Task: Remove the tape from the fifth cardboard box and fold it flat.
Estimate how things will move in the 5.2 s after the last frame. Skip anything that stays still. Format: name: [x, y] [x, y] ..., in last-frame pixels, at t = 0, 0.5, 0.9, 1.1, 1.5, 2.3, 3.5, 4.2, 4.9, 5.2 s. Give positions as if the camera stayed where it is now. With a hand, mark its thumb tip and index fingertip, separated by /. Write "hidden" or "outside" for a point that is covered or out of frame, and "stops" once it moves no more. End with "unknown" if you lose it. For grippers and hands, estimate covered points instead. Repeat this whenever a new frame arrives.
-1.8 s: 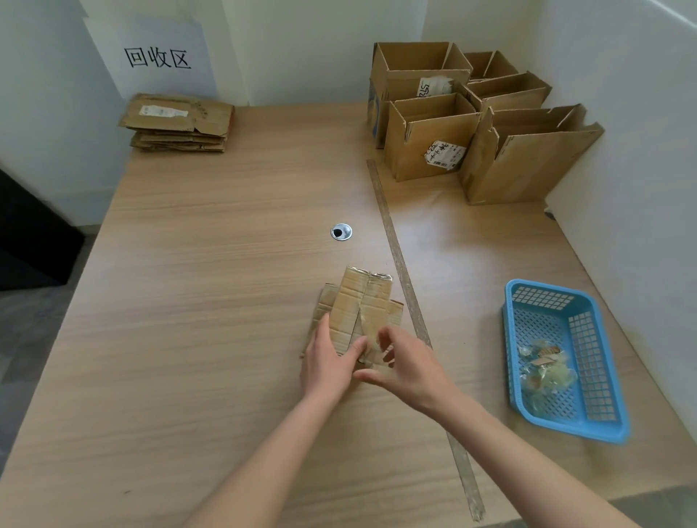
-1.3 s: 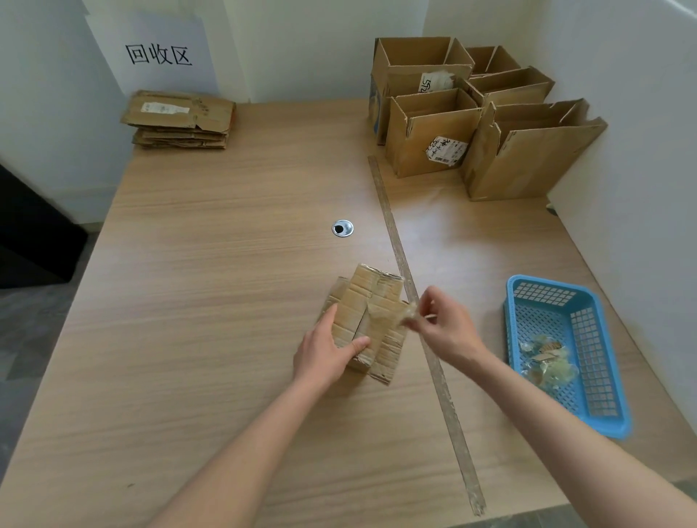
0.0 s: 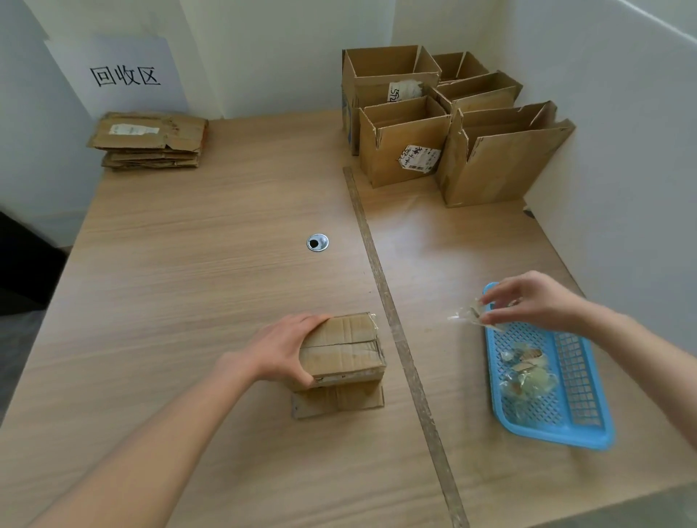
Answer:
small cardboard box: [340, 361] [342, 367] [343, 370] [342, 368] [345, 369] [340, 371] [338, 376] [341, 375] [343, 373] [349, 374]
strip of clear tape: [377, 335] [377, 335] [374, 335] [369, 339] [401, 348] [383, 369] [373, 389] [397, 358] [434, 350] [518, 348]
left hand: [314, 382]/[329, 315] [318, 383]/[339, 315] [318, 387]/[340, 317] [319, 387]/[339, 318] [318, 386]/[340, 318] [312, 384]/[342, 316] [375, 386]/[366, 322] [371, 391]/[368, 325] [372, 391]/[369, 325] [386, 387]/[372, 323]
right hand: [480, 321]/[480, 312] [382, 364]/[369, 320] [382, 349]/[378, 334] [367, 358]/[361, 339] [417, 355]/[401, 332] [377, 397]/[374, 382] [377, 397]/[383, 392] [410, 355]/[418, 350] [449, 334]/[443, 331] [526, 358]/[530, 342]

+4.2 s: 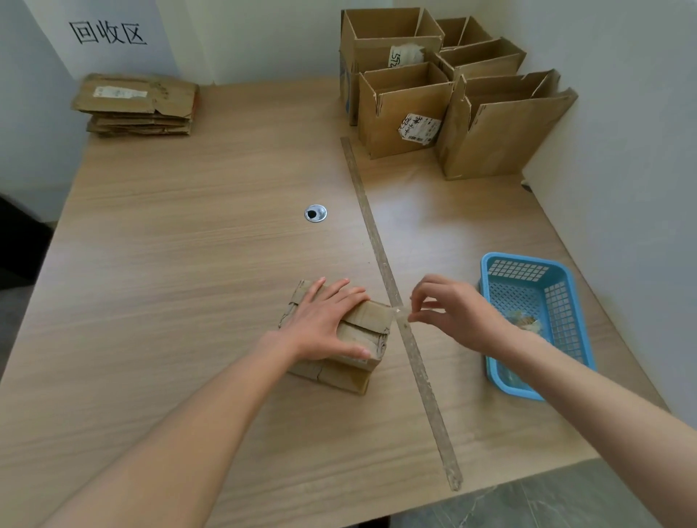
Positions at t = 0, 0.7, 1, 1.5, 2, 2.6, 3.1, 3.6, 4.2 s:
small cardboard box: [342, 339] [344, 337] [351, 337] [358, 335] [358, 336] [350, 337] [350, 338] [350, 344] [352, 263]
strip of clear tape: [401, 315] [435, 310] [517, 307] [535, 340] [539, 340] [539, 340] hidden hidden hidden
left hand: [372, 353]/[369, 291] [373, 352]/[369, 290] [387, 348]/[373, 288] [397, 342]/[378, 287] [396, 343]/[378, 287] [332, 313]/[310, 282] [321, 286]/[311, 293] [327, 303]/[293, 291] [288, 276]/[286, 232]
right hand: [411, 317]/[419, 313] [448, 299]/[442, 296] [522, 321]/[527, 306] [549, 366]/[529, 349] [540, 319]/[542, 291] [379, 313]/[391, 276] [367, 304]/[397, 267] [362, 355]/[382, 302] [432, 278]/[413, 233]

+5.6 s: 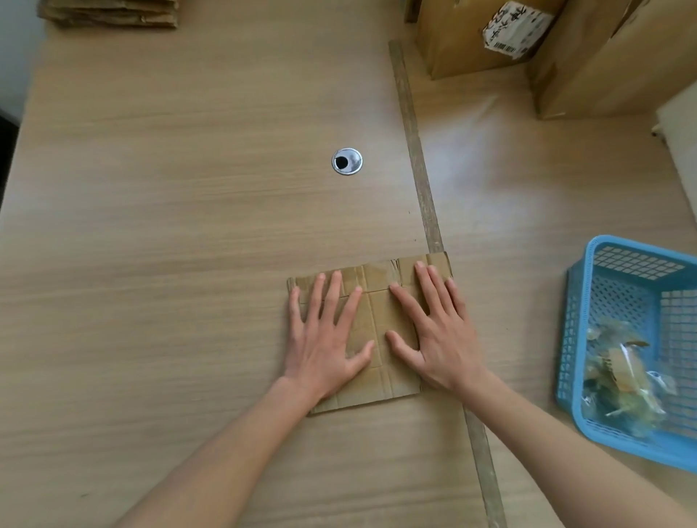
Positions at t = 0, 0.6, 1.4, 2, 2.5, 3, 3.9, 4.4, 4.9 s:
small cardboard box: [370, 332] [374, 331] [334, 349] outside outside outside outside outside outside
left hand: [368, 341]/[352, 287] [364, 330]/[352, 287] [324, 388]/[253, 316] unknown
right hand: [390, 328]/[398, 281] [396, 323]/[399, 282] [381, 355]/[387, 295] outside unknown

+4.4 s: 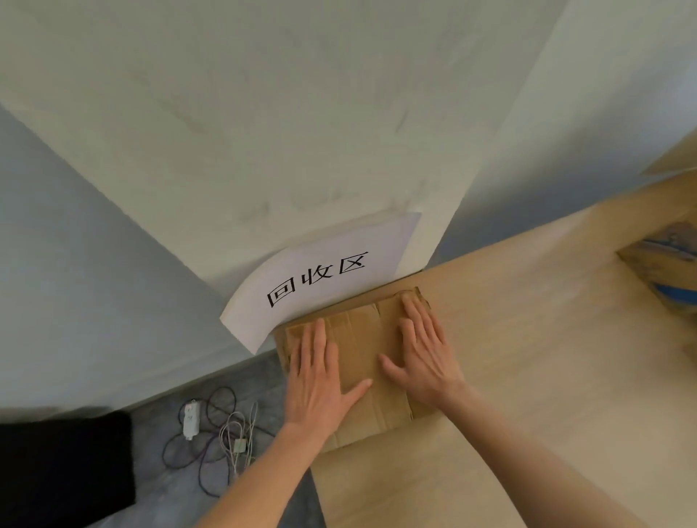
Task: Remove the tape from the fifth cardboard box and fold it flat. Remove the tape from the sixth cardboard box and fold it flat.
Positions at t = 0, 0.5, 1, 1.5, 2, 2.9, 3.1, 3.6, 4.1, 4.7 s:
small cardboard box: [365, 368] [363, 364] [364, 348] stops
left hand: [371, 376]/[325, 340] [366, 376]/[346, 333] [374, 382]/[347, 330] outside unknown
right hand: [380, 354]/[398, 326] [377, 354]/[382, 314] [392, 366]/[407, 316] outside unknown

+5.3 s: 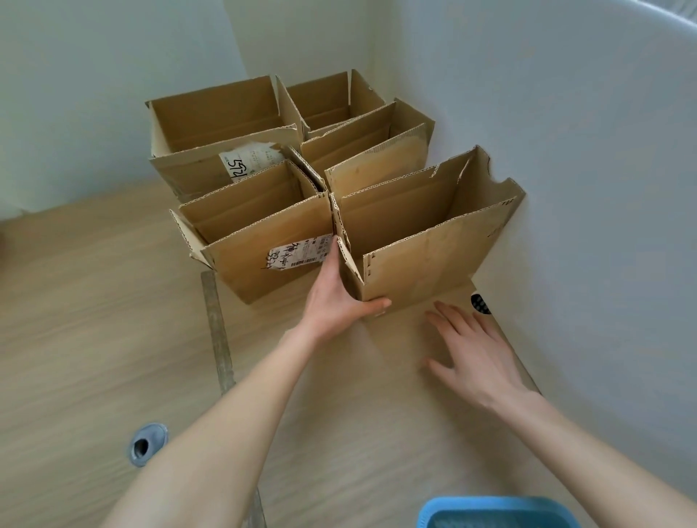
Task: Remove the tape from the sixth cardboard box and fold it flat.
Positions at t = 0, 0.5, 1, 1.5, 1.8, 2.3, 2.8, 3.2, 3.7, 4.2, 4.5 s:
larger cardboard box with notched flap: [423, 234] [364, 264] [91, 356] outside outside outside outside outside outside outside outside
left hand: [393, 303]/[348, 242] [334, 327]/[275, 254] outside unknown
right hand: [423, 355]/[429, 308] [404, 371]/[413, 305] outside/[287, 430] unknown

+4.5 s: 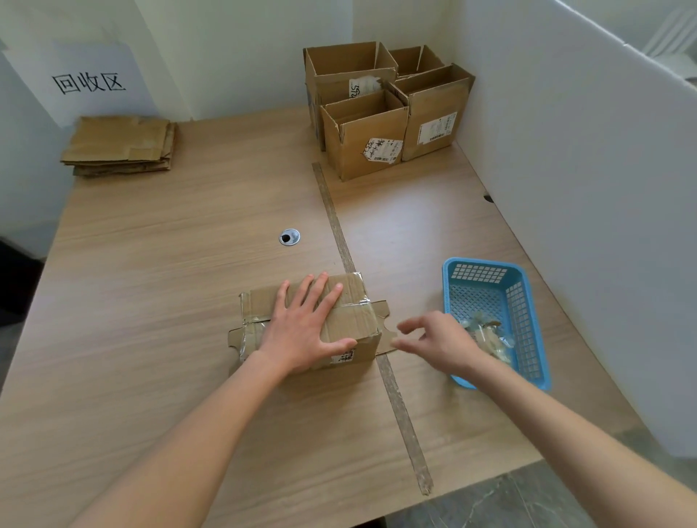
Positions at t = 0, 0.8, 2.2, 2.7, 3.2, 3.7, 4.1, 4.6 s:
larger cardboard box with notched flap: [310, 323] [318, 327] [329, 340] [328, 339] [336, 332] stops
thin strip of clear tape: [384, 332] [389, 299] [411, 294] [417, 325] [477, 341] [477, 341] [480, 351] hidden
blue plastic basket: [494, 322] [494, 322] [494, 322] [494, 322] [494, 322] [490, 334] [490, 343] [486, 347]
left hand: [355, 338]/[337, 280] [358, 348]/[346, 287] [352, 378]/[360, 314] [354, 376]/[361, 312] [367, 363]/[370, 303] stops
right hand: [390, 343]/[398, 334] [402, 285]/[404, 290] [418, 286]/[413, 290] [411, 345]/[408, 325] [476, 360]/[476, 351] [471, 342]/[488, 359] [479, 361]/[478, 343] [459, 337]/[454, 333]

